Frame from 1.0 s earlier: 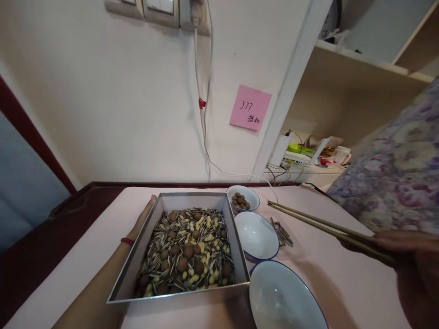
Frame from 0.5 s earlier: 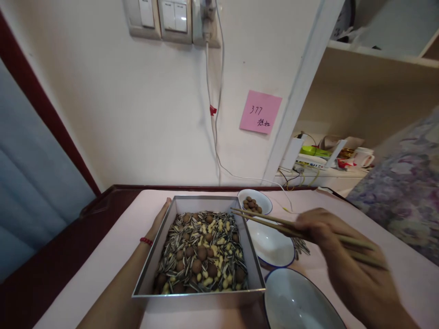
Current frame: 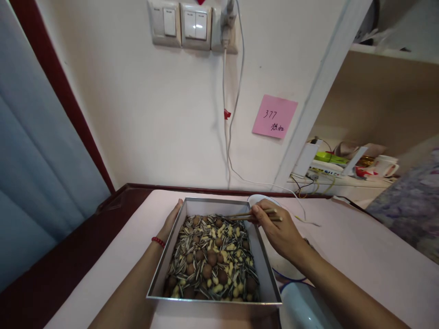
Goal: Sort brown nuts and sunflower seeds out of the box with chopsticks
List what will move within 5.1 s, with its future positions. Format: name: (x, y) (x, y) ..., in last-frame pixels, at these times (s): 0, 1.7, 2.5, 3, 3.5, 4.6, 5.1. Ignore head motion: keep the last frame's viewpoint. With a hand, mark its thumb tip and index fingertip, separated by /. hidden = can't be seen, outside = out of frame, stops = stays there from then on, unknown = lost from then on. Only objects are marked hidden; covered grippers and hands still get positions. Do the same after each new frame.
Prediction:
pair of wooden chopsticks: (252, 216) (260, 254) (261, 245) hidden hidden (269, 245) (280, 245)
left hand: (187, 199)/(196, 202) (191, 327)/(203, 304) (189, 314)/(201, 296) (181, 306)/(198, 293) (182, 307)/(200, 292) (183, 314)/(202, 296) (178, 308)/(197, 293)
right hand: (253, 205)/(256, 222) (260, 240)/(256, 262) (265, 238)/(255, 250) unknown

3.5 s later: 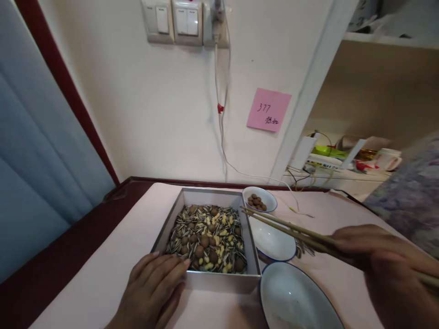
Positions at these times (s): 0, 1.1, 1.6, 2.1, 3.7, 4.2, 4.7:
pair of wooden chopsticks: hidden (245, 223) (254, 223) (264, 223) (287, 211) (288, 224) (289, 236)

